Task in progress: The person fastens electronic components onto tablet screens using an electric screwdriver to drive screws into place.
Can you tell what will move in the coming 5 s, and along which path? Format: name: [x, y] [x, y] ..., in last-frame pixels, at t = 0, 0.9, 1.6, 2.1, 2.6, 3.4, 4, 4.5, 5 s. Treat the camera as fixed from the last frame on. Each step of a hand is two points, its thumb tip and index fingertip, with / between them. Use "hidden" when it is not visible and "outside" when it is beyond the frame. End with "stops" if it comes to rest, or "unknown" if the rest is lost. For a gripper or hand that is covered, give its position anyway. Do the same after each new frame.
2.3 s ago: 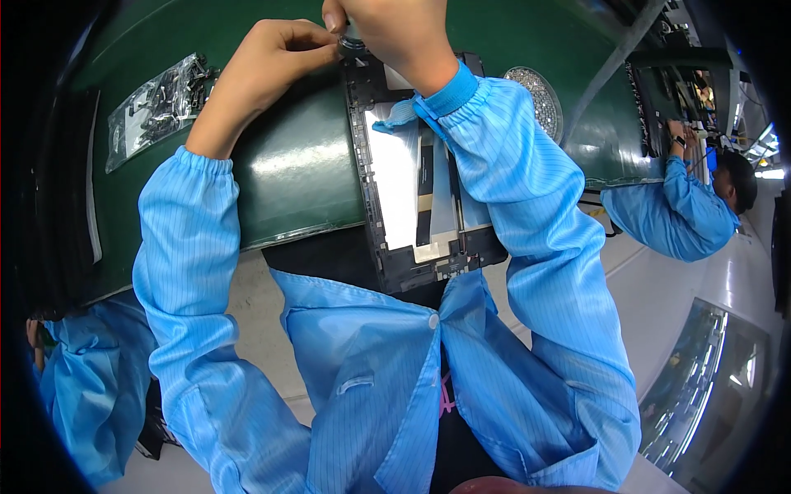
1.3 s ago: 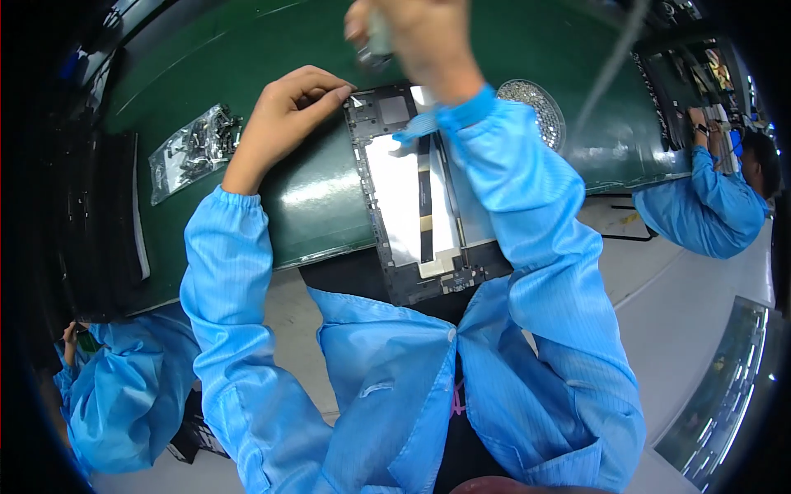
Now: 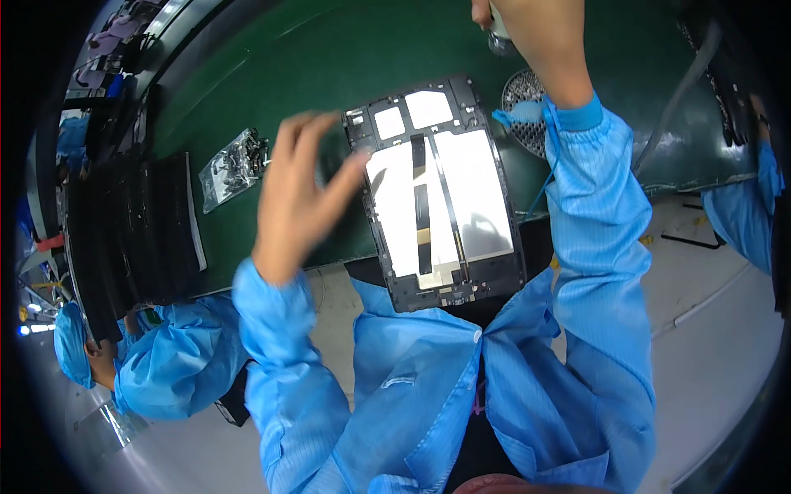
pale electric screwdriver: [501, 19] outside outside outside outside outside outside [601, 45] [582, 72]
black and silver tablet screen: [433, 195] [227, 20] [228, 28] stops
black and silver tablet screen: hidden outside outside outside [420, 160] [433, 186] stops
small black electronic component: hidden hidden hidden hidden hidden [264, 129] [270, 86] [280, 42] [295, 48]
left hand: [361, 157]/[335, 123] [183, 75]/[194, 61] outside outside [368, 177]/[342, 147] [261, 128]/[251, 130] [243, 64]/[248, 53] [273, 59]/[278, 44] [279, 57]/[289, 43]
right hand: outside outside outside outside outside outside outside [528, 42]/[518, 11] [528, 80]/[508, 61]

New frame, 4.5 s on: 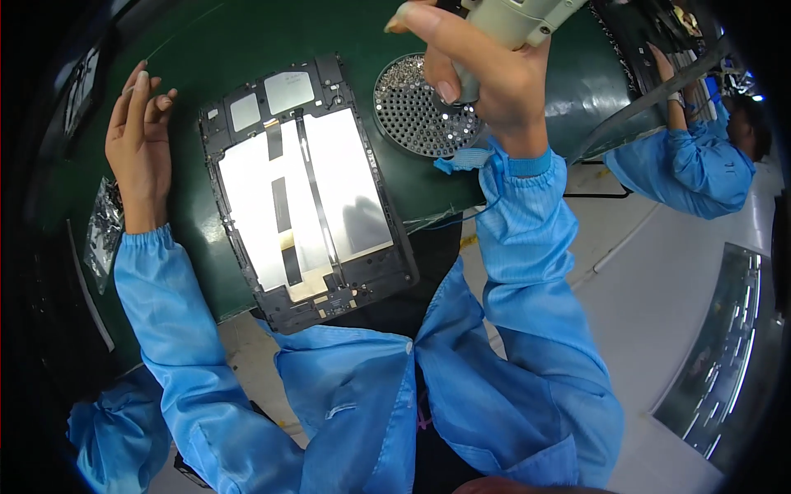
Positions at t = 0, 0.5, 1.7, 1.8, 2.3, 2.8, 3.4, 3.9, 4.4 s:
pale electric screwdriver: [513, 19] [488, 50] [489, 50] [506, 45] [226, 73] [183, 110] [187, 121] [193, 121] [184, 130]
small black electronic component: [145, 65] [160, 70] [221, 59] [232, 60] [226, 109] [232, 120] [239, 115] [242, 113] [243, 109]
left hand: [136, 88]/[143, 68] [142, 85]/[154, 66] [212, 72]/[213, 61] [223, 72]/[225, 60] [204, 118]/[216, 104] [220, 126]/[228, 110] stops
right hand: [419, 22]/outside [418, 67]/[393, 46] [407, 64]/[384, 27] [417, 62]/[389, 23] [163, 32]/[142, 21] [131, 73]/[115, 61] [136, 77]/[122, 72] [140, 77]/[127, 67] [130, 84]/[125, 104]

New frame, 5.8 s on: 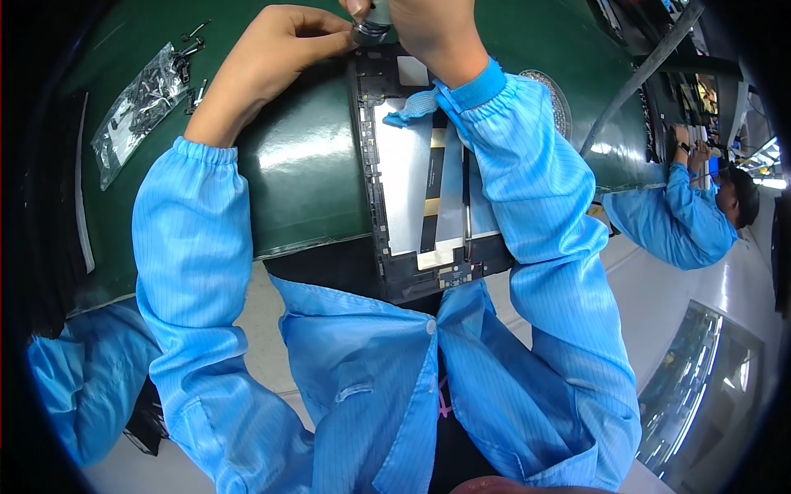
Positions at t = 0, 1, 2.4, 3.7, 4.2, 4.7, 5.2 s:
pale electric screwdriver: [374, 17] [432, 5] outside outside [392, 9] [382, 23] [380, 28]
small black electronic component: [356, 48] [356, 46] [348, 51] [356, 42] [371, 40] stops
left hand: [335, 43]/[332, 46] [346, 48]/[348, 41] [339, 48]/[339, 47] [350, 40]/[349, 37] [349, 38]/[350, 33] [354, 34]/[357, 36] [353, 37]/[356, 40]
right hand: outside outside [644, 2]/outside outside outside stops

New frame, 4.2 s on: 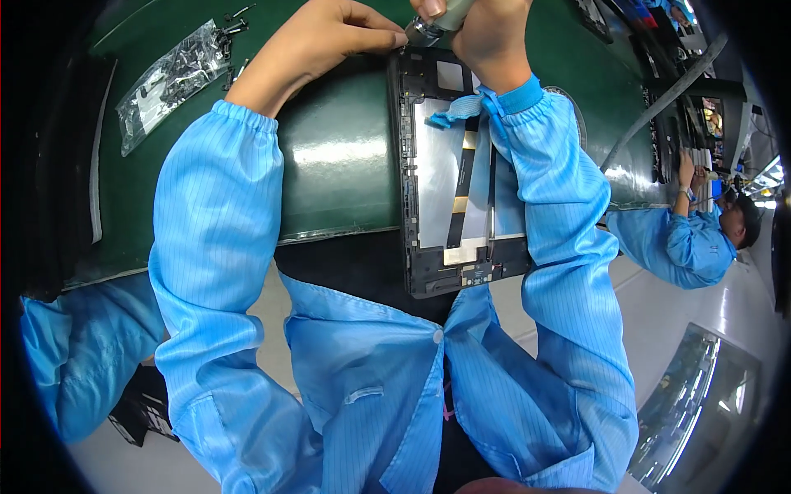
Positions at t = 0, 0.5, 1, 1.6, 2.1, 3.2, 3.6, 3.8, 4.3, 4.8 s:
pale electric screwdriver: [442, 16] [432, 27] [428, 32] [425, 33] [428, 33] [427, 31] outside outside [438, 3] [429, 21]

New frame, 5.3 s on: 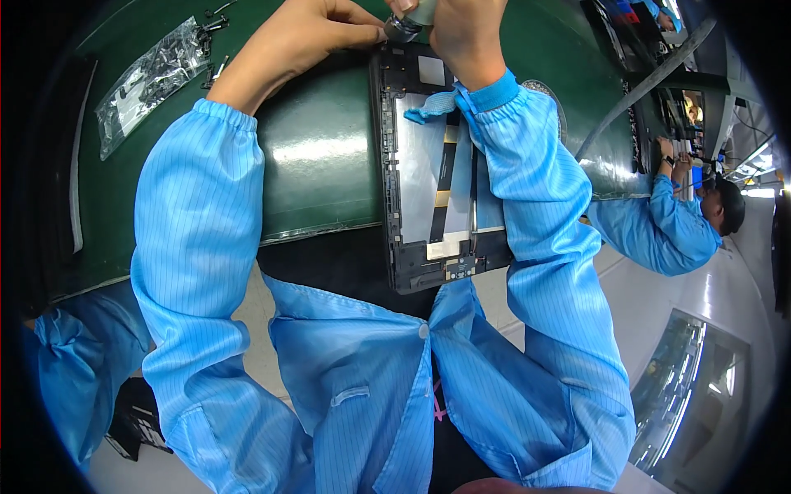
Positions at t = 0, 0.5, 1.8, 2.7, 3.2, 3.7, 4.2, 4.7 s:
pale electric screwdriver: [415, 16] [417, 6] [642, 55] [637, 63] [646, 53] [639, 50] [616, 69] [633, 116]
black and silver tablet screen: [445, 170] [445, 170] outside outside stops
black and silver tablet screen: hidden hidden outside outside [446, 12] [442, 137] stops
small black electronic component: hidden hidden hidden hidden hidden hidden [180, 24] outside
left hand: [365, 35]/[364, 32] [371, 34]/[371, 31] outside outside outside [221, 11]/[214, 9] [170, 23]/[166, 19] outside
right hand: outside outside [622, 33]/[611, 27] [616, 42]/[615, 36] [630, 33]/[622, 24] [611, 26]/[616, 13] [606, 33]/[600, 22] [602, 104]/[589, 74]

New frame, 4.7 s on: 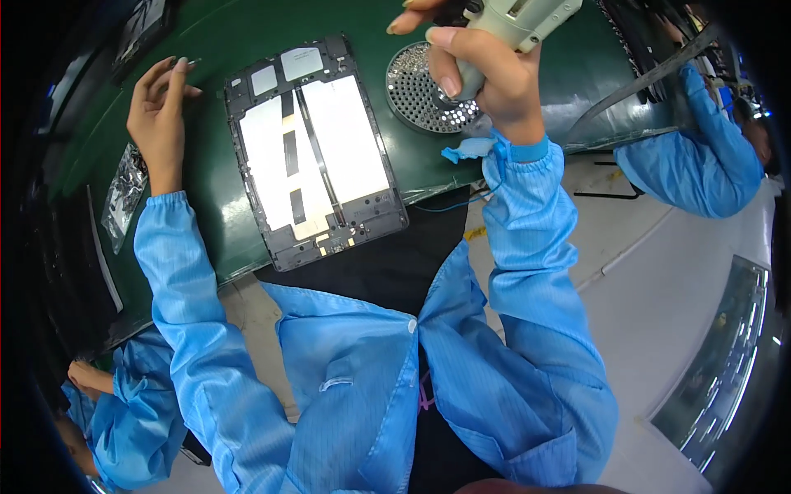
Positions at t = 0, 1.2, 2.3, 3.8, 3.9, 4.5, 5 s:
pale electric screwdriver: [513, 22] [493, 25] [239, 49] hidden hidden hidden hidden
small black electronic component: [192, 63] [163, 69] [230, 86] hidden hidden hidden hidden
left hand: [183, 69]/[173, 58] [160, 78]/[158, 71] [217, 98]/[224, 87] [220, 102]/[227, 97] stops
right hand: [447, 35]/[411, 10] [426, 39]/[407, 14] [200, 7]/[185, 15] [162, 44]/[155, 55] [164, 43]/[157, 54] [160, 46]/[155, 59] [154, 54]/[153, 66]

